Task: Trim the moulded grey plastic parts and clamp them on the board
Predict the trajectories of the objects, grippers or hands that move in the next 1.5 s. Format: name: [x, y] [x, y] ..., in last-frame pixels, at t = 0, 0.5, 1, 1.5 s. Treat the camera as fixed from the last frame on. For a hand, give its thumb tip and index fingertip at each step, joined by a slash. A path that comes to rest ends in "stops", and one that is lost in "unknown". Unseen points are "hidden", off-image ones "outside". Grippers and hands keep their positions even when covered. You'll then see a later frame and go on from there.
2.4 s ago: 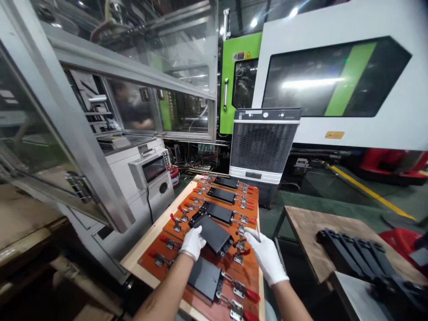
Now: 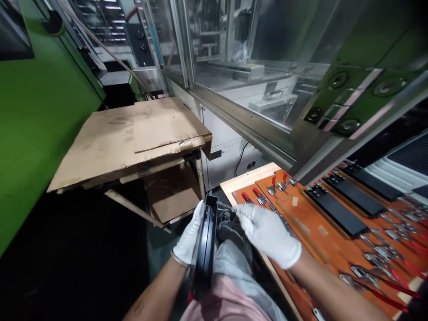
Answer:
grey moulded plastic part: [207, 247] [214, 245] [214, 236] [213, 242]
thin metal trimming tool: [229, 209] [222, 222] [223, 192] [223, 232]
left hand: [202, 207]/[212, 210] [203, 216]/[197, 192] [200, 212]/[186, 190] [201, 214]/[199, 190]
right hand: [238, 218]/[233, 221] [230, 226]/[232, 237] [230, 201]/[223, 203] [235, 232]/[236, 242]

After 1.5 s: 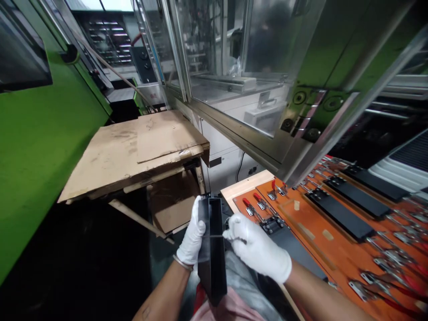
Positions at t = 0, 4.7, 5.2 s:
grey moulded plastic part: [213, 248] [233, 242] [228, 245]
thin metal trimming tool: [221, 236] [235, 214] [234, 211]
left hand: [200, 219]/[198, 197] [224, 219]/[235, 227] [219, 221]/[229, 225]
right hand: [233, 237]/[234, 246] [238, 223]/[236, 234] [234, 224]/[230, 233]

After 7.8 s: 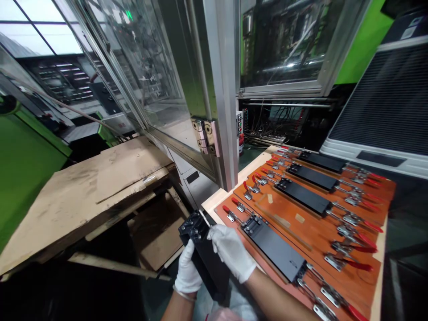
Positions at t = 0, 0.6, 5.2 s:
grey moulded plastic part: [204, 257] [207, 257] [187, 243]
thin metal trimming tool: hidden [205, 227] [201, 242]
left hand: [194, 239]/[206, 236] [197, 241]/[207, 236] [173, 241]/[174, 228]

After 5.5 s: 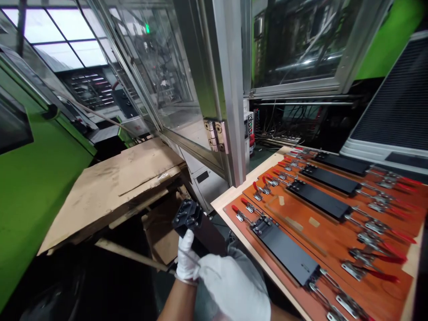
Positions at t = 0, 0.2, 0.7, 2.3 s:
grey moulded plastic part: [198, 238] [199, 239] [202, 237] [220, 255]
thin metal trimming tool: [191, 259] [207, 232] [207, 236] [228, 204]
right hand: [206, 261]/[208, 276] [213, 245]/[208, 256] [217, 247]/[210, 258] [217, 218]/[224, 217]

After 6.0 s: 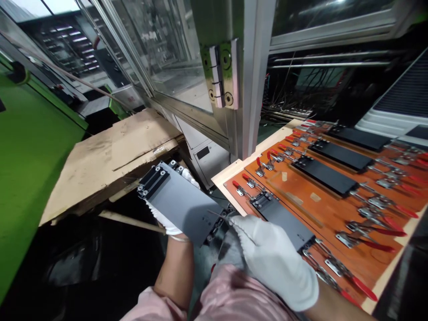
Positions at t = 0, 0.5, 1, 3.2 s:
thin metal trimming tool: [223, 218] [217, 225] [209, 235] [234, 208]
right hand: [244, 228]/[232, 220] [239, 234]/[228, 224] [237, 245]/[221, 239] [240, 213]/[231, 215]

